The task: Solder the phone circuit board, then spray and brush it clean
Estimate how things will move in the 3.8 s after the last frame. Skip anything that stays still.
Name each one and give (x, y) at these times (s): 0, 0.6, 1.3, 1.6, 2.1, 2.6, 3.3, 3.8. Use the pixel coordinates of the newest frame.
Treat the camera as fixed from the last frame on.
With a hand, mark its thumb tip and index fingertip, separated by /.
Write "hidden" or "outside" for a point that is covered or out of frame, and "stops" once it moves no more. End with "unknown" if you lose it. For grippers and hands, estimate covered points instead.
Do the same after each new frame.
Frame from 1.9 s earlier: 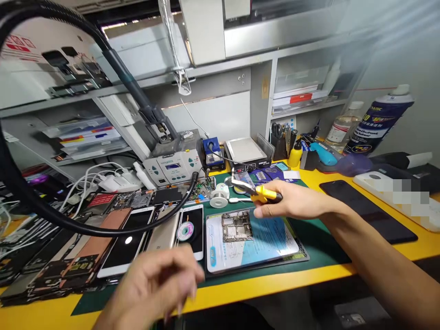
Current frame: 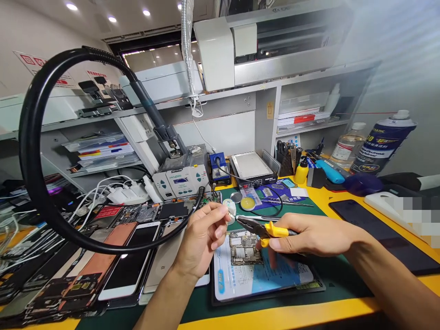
left hand: (228, 206)/(224, 215) (228, 208)/(226, 216) (227, 223)/(229, 212) (227, 224)/(233, 216) (232, 225)/(236, 226) (230, 221)/(232, 232) (225, 220)/(227, 232) (227, 222)/(231, 233)
right hand: (268, 248)/(274, 268) (266, 252)/(278, 275) (267, 250)/(297, 268) (265, 245)/(297, 266) (260, 246)/(278, 273) (265, 246)/(281, 275) (273, 238)/(260, 263) (272, 237)/(259, 267)

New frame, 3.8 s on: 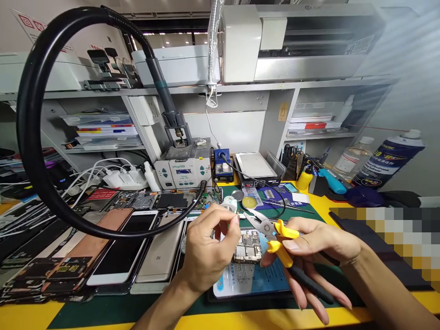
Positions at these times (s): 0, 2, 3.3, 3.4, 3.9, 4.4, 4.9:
yellow and black pliers: (278, 238) hidden (265, 236) (266, 236) (268, 234) (268, 233) (263, 231)
left hand: (235, 218)/(239, 230) (210, 206)/(226, 207) (235, 217)/(235, 228) (236, 217)/(235, 229) (235, 216)/(234, 229) (233, 216)/(235, 228) (232, 215)/(235, 225)

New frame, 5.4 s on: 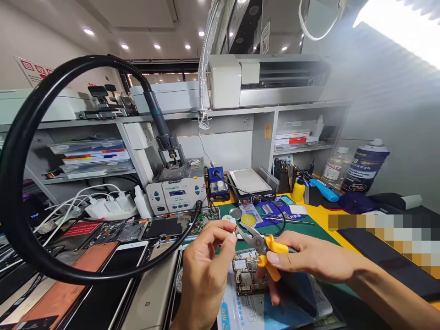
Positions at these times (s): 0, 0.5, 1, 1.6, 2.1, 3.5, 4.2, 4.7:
yellow and black pliers: (267, 252) (276, 253) (290, 272) (292, 273) (297, 282) (282, 283) (276, 276) (272, 272)
tiny metal piece: (236, 230) (237, 227) (249, 241) (251, 245) (254, 249) hidden hidden (231, 252)
left hand: (234, 234)/(236, 248) (234, 231)/(238, 232) (244, 245)/(251, 245) (249, 250)/(254, 250) (248, 250)/(254, 252) (223, 280)/(233, 267) (213, 263)/(229, 254) (217, 256)/(223, 251)
right hand: (265, 257)/(276, 287) (276, 255)/(271, 291) (302, 274)/(286, 311) (299, 270)/(299, 303) (311, 276)/(302, 313) (284, 291)/(290, 320) (276, 290)/(292, 310) (268, 281)/(282, 304)

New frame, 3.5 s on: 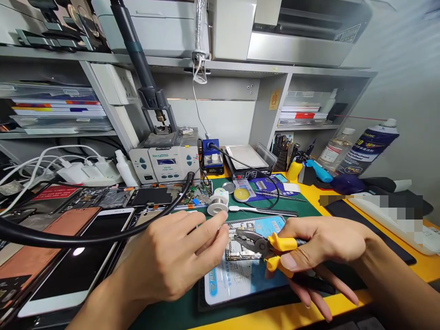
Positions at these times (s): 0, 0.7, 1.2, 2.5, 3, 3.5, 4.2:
yellow and black pliers: (274, 252) (268, 245) (265, 242) (266, 244) (265, 246) (266, 246) (262, 245)
left hand: (213, 249)/(224, 236) (203, 232)/(221, 224) (208, 226)/(214, 221) (207, 226)/(220, 224) (206, 225)/(220, 224) (206, 226)/(220, 224) (203, 225)/(215, 224)
right hand: (278, 261)/(276, 283) (269, 260)/(280, 276) (262, 251)/(270, 269) (268, 249)/(272, 279) (268, 249)/(272, 277) (267, 250)/(261, 272) (254, 257)/(284, 286)

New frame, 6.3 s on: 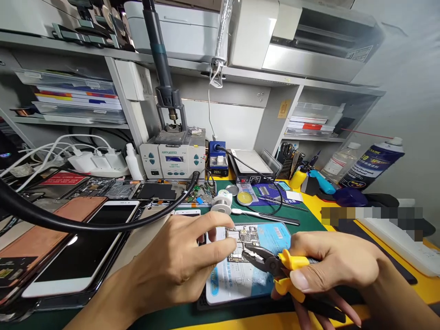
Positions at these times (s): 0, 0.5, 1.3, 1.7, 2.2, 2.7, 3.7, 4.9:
yellow and black pliers: (283, 271) (287, 280) (278, 263) (272, 256) (265, 257) (270, 257) (267, 251) (285, 275)
left hand: (213, 243)/(233, 248) (213, 260)/(238, 263) (213, 244)/(233, 244) (211, 234)/(229, 234) (205, 228)/(224, 227) (209, 229)/(227, 228) (212, 225)/(228, 226) (217, 249)/(237, 252)
right hand: (290, 278)/(290, 308) (289, 285)/(315, 319) (278, 261)/(286, 306) (269, 259)/(286, 298) (267, 263)/(267, 303) (271, 257)/(255, 299) (265, 247)/(266, 292) (296, 281)/(285, 309)

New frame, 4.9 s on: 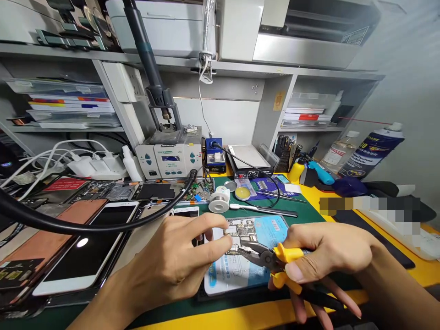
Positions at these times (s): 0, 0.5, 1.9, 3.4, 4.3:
yellow and black pliers: (278, 265) (280, 272) (275, 263) (282, 268) (266, 253)
left hand: (211, 244)/(231, 246) (216, 255)/(235, 257) (209, 244)/(229, 244) (214, 247)/(236, 250) (203, 228)/(220, 227)
right hand: (287, 270)/(280, 296) (285, 278)/(285, 305) (285, 274)/(291, 296) (288, 276)/(278, 306) (259, 249)/(282, 300)

